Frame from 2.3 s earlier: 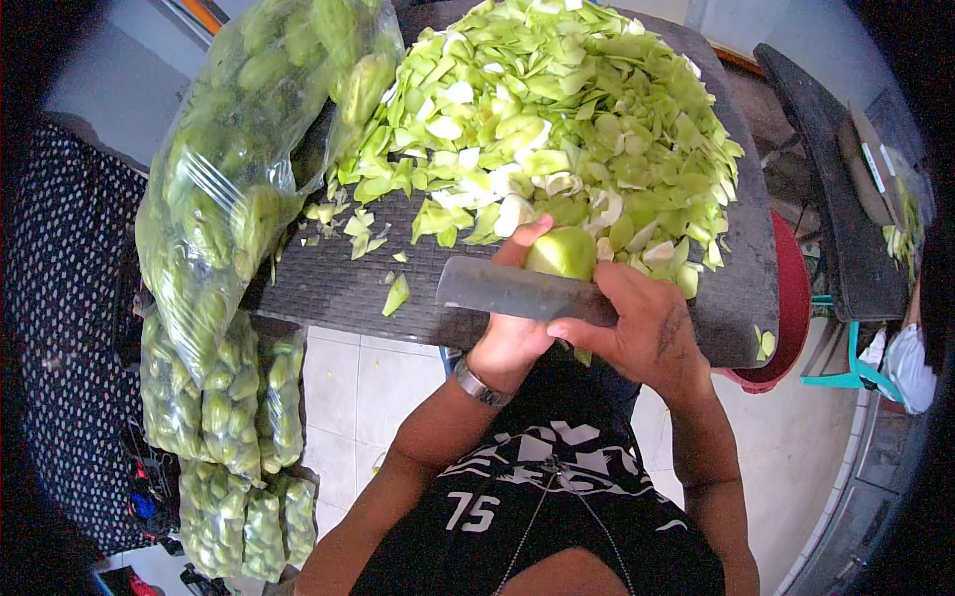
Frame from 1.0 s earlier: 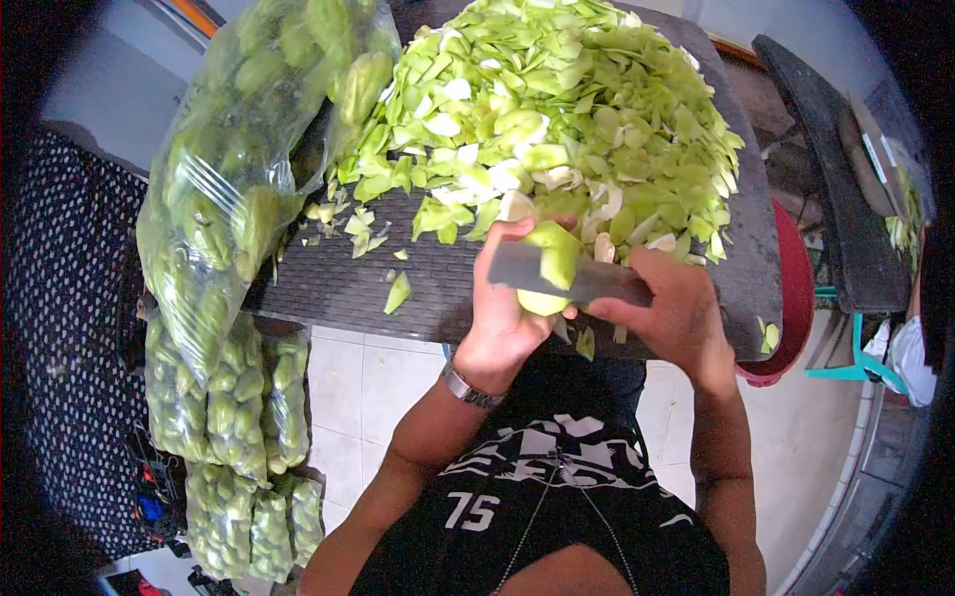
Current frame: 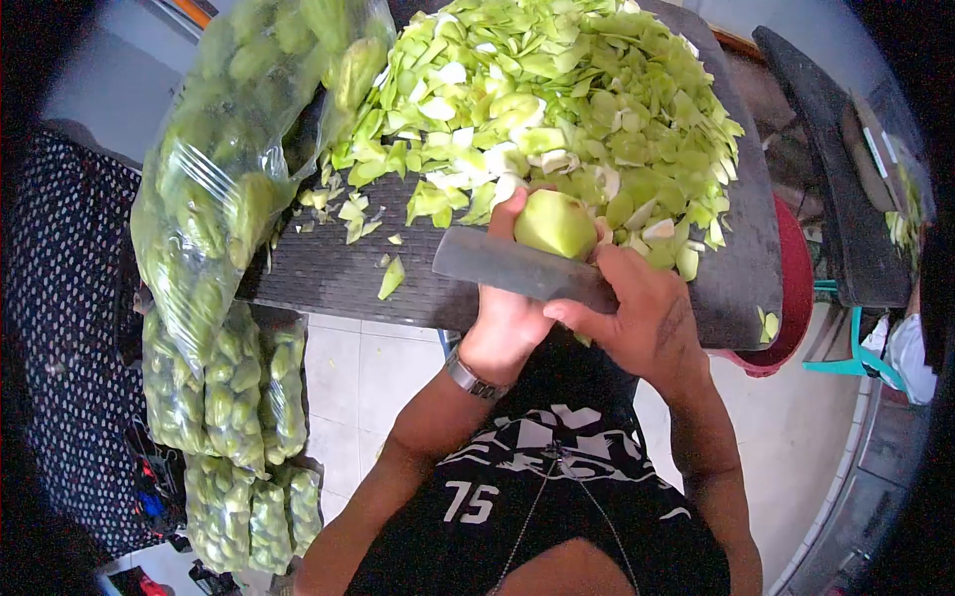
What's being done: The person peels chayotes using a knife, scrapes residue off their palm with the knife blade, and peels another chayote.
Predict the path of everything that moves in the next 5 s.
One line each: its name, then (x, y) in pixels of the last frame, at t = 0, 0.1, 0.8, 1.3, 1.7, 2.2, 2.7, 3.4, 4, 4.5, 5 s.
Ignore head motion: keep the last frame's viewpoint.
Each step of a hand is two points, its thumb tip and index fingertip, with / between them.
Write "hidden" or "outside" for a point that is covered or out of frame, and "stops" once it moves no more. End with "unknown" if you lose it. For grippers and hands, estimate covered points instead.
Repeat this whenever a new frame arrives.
large rectangular-bladed knife: (546, 277) (544, 279) (614, 217) (579, 247) (575, 258) (649, 201) (548, 266) (583, 270) (594, 275) (628, 240) (577, 224)
pale green chayote: (555, 231) (554, 231) (543, 225) (553, 248) (557, 237) (538, 255) (550, 235) (558, 250) (535, 248) (508, 228) (521, 241)
left hand: (514, 189)/(562, 197) (521, 203)/(559, 196) (510, 179)/(547, 182) (520, 202)/(549, 199) (526, 185)/(559, 188) (510, 197)/(557, 212) (511, 189)/(544, 193) (516, 200)/(552, 207) (493, 200)/(531, 205) (477, 183)/(520, 186) (488, 190)/(527, 197)
right hand: (551, 315)/(603, 273) (551, 320)/(598, 268) (628, 255)/(656, 254) (587, 271)/(627, 255) (588, 287)/(626, 272) (661, 230)/(683, 246) (563, 300)/(613, 274) (601, 297)/(645, 283) (603, 302)/(644, 306) (628, 275)/(629, 273) (587, 257)/(604, 245)

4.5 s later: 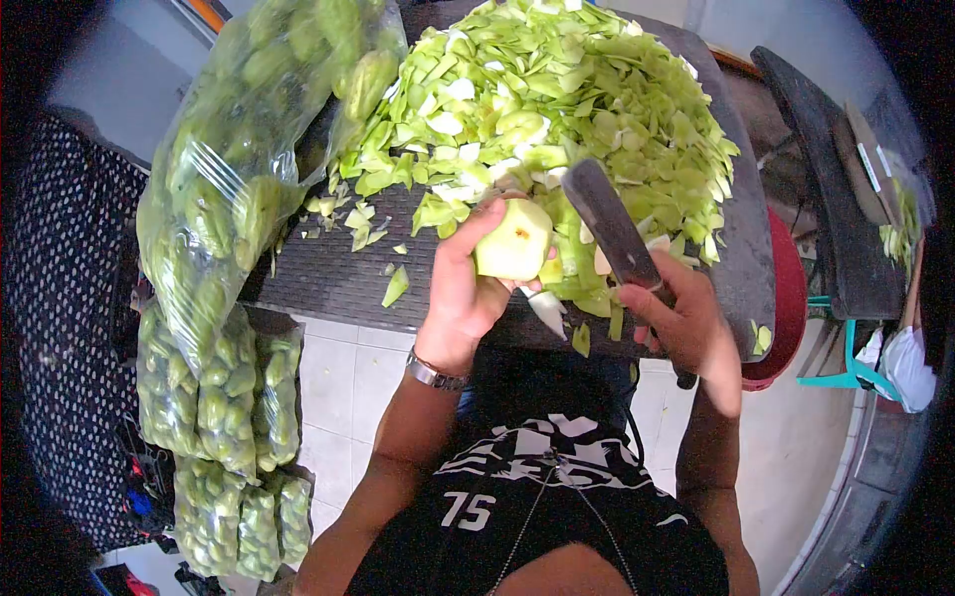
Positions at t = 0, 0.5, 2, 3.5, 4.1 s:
large rectangular-bladed knife: (627, 253) (579, 237) (573, 249) (600, 200) (648, 183)
pale green chayote: (513, 240) (525, 252) (555, 274) (541, 238) (537, 251)
left hand: (486, 196)/(525, 200) (495, 203)/(531, 211) (520, 218)/(558, 223) (493, 209)/(525, 202) (509, 215)/(546, 220)
right hand: (626, 286)/(627, 284) (588, 267)/(604, 257) (574, 289)/(614, 258) (605, 228)/(605, 261) (657, 206)/(670, 212)

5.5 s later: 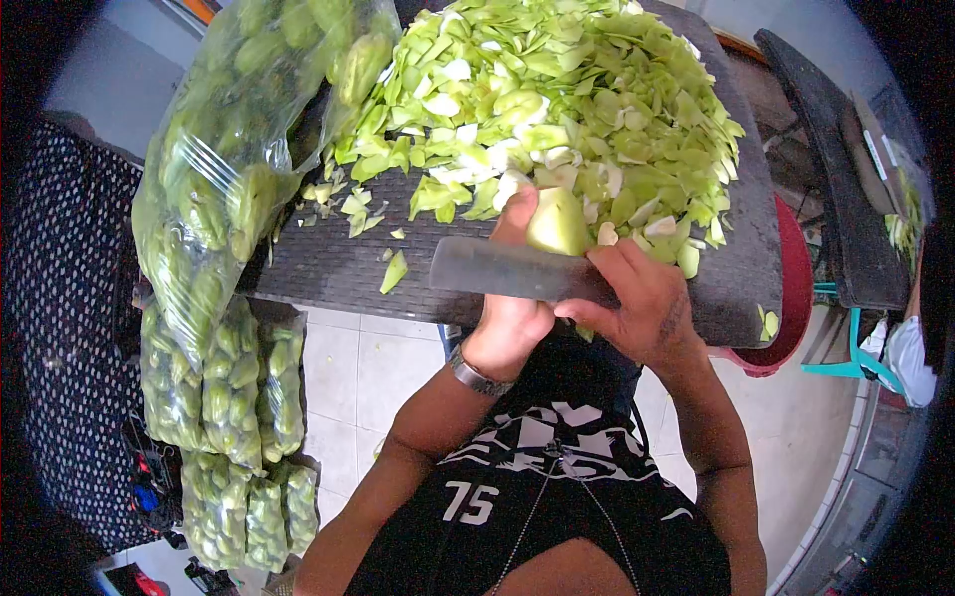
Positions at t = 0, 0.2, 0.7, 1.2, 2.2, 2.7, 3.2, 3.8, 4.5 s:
large rectangular-bladed knife: (542, 276) (542, 282) (561, 251) (590, 224) (635, 184) (554, 273) (549, 289) (583, 243) (611, 213)
pale green chayote: (557, 228) (560, 228) (567, 229) (554, 249) (543, 249) (540, 229) (553, 239) (548, 246) (558, 265)
left hand: (519, 201)/(551, 193) (523, 194)/(556, 187) (534, 193)/(556, 194) (524, 192)/(558, 203) (512, 194)/(563, 204) (516, 192)/(547, 199) (514, 195)/(554, 196) (519, 193)/(562, 210) (535, 208)/(577, 227)
right hand: (556, 318)/(595, 265) (557, 313)/(594, 261) (574, 296)/(613, 253) (612, 256)/(640, 240) (646, 224)/(665, 233) (576, 309)/(601, 279) (560, 328)/(601, 280) (598, 277)/(628, 259) (625, 258)/(648, 244)

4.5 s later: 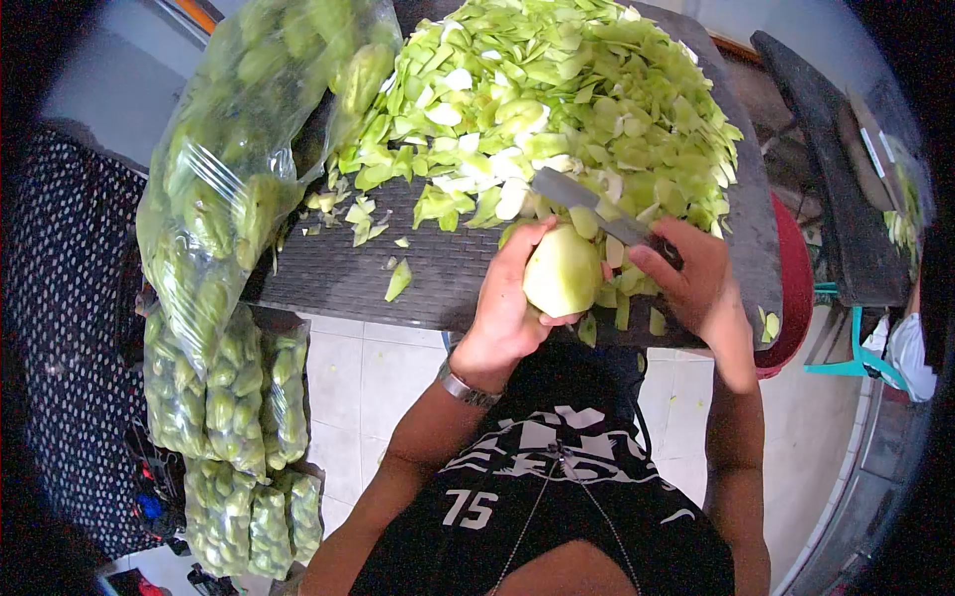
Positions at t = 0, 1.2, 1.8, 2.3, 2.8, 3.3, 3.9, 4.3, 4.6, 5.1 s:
large rectangular-bladed knife: (612, 219) (624, 204) (553, 282) (617, 206) (549, 286) (585, 256) (594, 256) (573, 299) (633, 209) (564, 311)
pale green chayote: (561, 271) (544, 262) (545, 247) (534, 257) (553, 246) (558, 266) (549, 263) (558, 260) (574, 286) (568, 266)
left hand: (537, 216)/(579, 233) (519, 203)/(567, 222) (505, 213)/(546, 211) (508, 206)/(563, 219) (531, 232)/(560, 214) (522, 209)/(580, 228) (561, 276)/(555, 230) (570, 278)/(552, 225) (597, 341)/(588, 262) (574, 278)/(561, 236)
right hand: (626, 263)/(649, 249) (644, 241)/(669, 230) (571, 322)/(605, 267) (634, 240)/(661, 229) (569, 322)/(609, 272) (607, 295)/(642, 259) (617, 299)/(647, 268) (593, 335)/(631, 286) (651, 239)/(673, 228) (587, 344)/(621, 290)

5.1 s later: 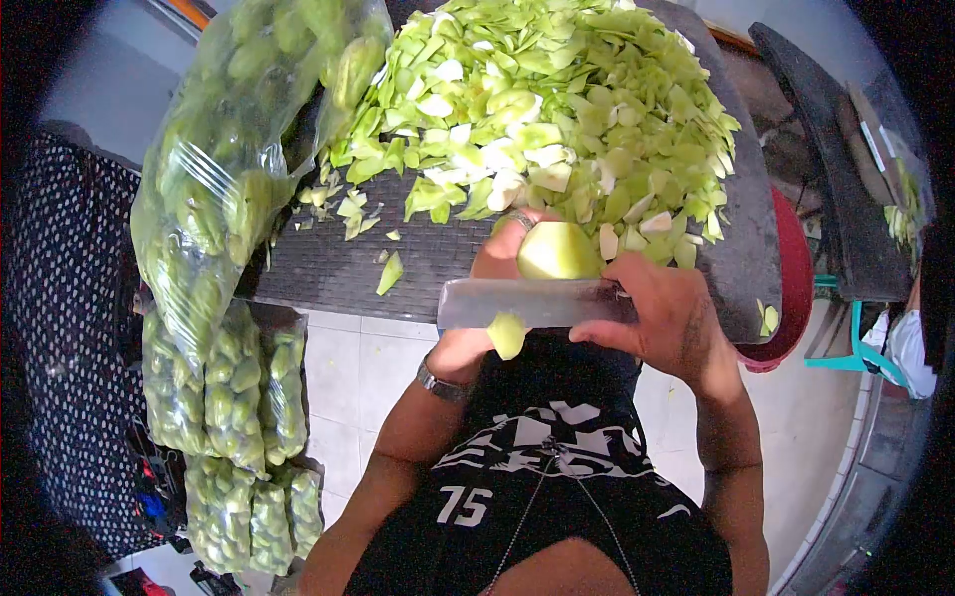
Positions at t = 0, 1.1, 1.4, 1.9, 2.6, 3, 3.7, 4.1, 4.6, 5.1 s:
large rectangular-bladed knife: (555, 304) (557, 298) (589, 278) (624, 217) (549, 292) (611, 214) (579, 239) (649, 206) (572, 222) (553, 224)
pale green chayote: (560, 258) (548, 265) (541, 264) (535, 255) (543, 256) (532, 274) (529, 234) (518, 229) (529, 222) (525, 214)
left hand: (566, 270)/(553, 227) (576, 304)/(554, 234) (573, 303)/(542, 235) (510, 220)/(546, 222) (517, 207)/(553, 215) (497, 209)/(551, 236) (492, 180)/(533, 188) (484, 184)/(521, 192) (493, 174)/(531, 178) (489, 168)/(520, 163)
right hand: (579, 337)/(615, 282) (581, 328)/(617, 271) (608, 308)/(638, 258) (644, 254)/(668, 243) (567, 331)/(610, 279) (634, 245)/(664, 228) (596, 294)/(599, 292) (651, 246)/(659, 240) (594, 277)/(597, 277) (586, 276)/(564, 292)

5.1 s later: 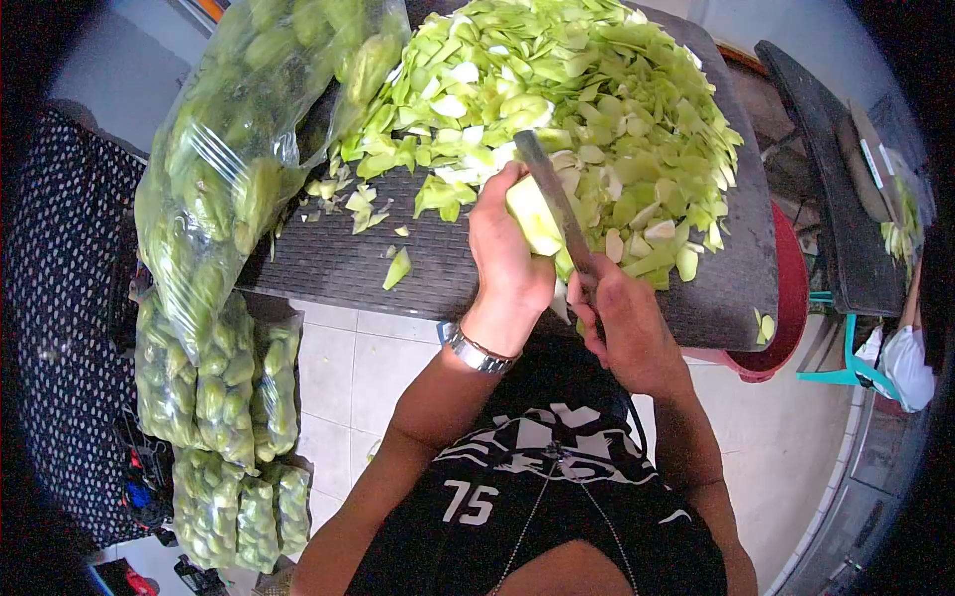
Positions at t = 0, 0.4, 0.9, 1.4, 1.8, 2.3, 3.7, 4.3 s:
large rectangular-bladed knife: (567, 223) (556, 220) (545, 224) (544, 228) (539, 227) (514, 249) (516, 241) (519, 221)
pale green chayote: (537, 215) (550, 213) (555, 224) (558, 230) (556, 231) (556, 224) stops
left hand: (505, 168)/(535, 165) (509, 162)/(545, 164) (516, 173)/(545, 173) (506, 188)/(548, 176) (506, 191)/(542, 178) (577, 239)/(550, 168) (497, 186)/(543, 190) (560, 215)/(552, 167)
right hand: (599, 274)/(573, 291) (594, 263)/(570, 292) (576, 277)/(570, 283) (575, 267)/(568, 243) (568, 267)/(569, 241) (540, 293)/(602, 189) (540, 279)/(580, 194) (557, 256)/(574, 195)

